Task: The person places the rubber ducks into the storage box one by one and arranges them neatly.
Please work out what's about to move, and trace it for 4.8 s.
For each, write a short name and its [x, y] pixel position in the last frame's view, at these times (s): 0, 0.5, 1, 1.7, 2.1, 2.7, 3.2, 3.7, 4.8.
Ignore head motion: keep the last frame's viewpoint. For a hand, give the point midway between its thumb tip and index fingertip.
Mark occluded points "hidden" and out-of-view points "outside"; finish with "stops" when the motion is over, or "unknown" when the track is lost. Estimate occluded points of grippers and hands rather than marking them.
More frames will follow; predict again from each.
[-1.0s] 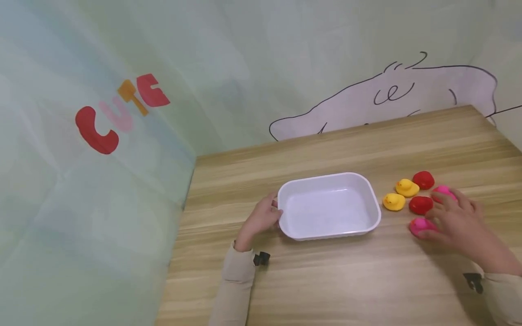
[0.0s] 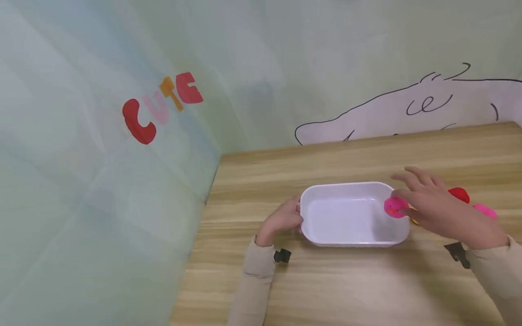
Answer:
pink rubber duck: [396, 207] [356, 199] [331, 201] [321, 210] stops
yellow rubber duck: [415, 221] [415, 221] [415, 221] [415, 221] [415, 221] [415, 221] [423, 214] [425, 212] [349, 197]
right hand: [387, 209] [348, 198] [323, 198] [313, 204] [326, 201] [390, 208] [408, 213] [409, 210] [340, 198]

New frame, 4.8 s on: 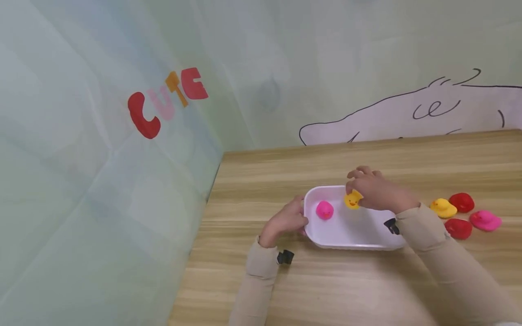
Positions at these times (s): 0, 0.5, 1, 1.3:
yellow rubber duck: [353, 199] [346, 209] stops

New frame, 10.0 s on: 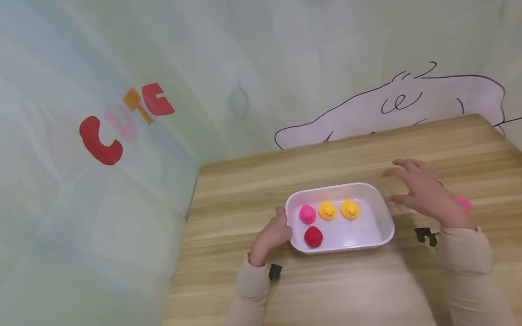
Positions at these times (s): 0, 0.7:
right hand: [374, 186] [443, 197]

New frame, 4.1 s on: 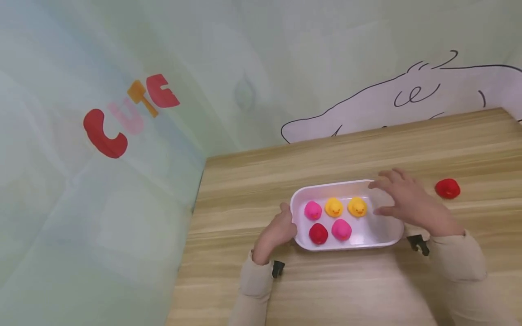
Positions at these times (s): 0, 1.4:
right hand: [360, 201] [438, 186]

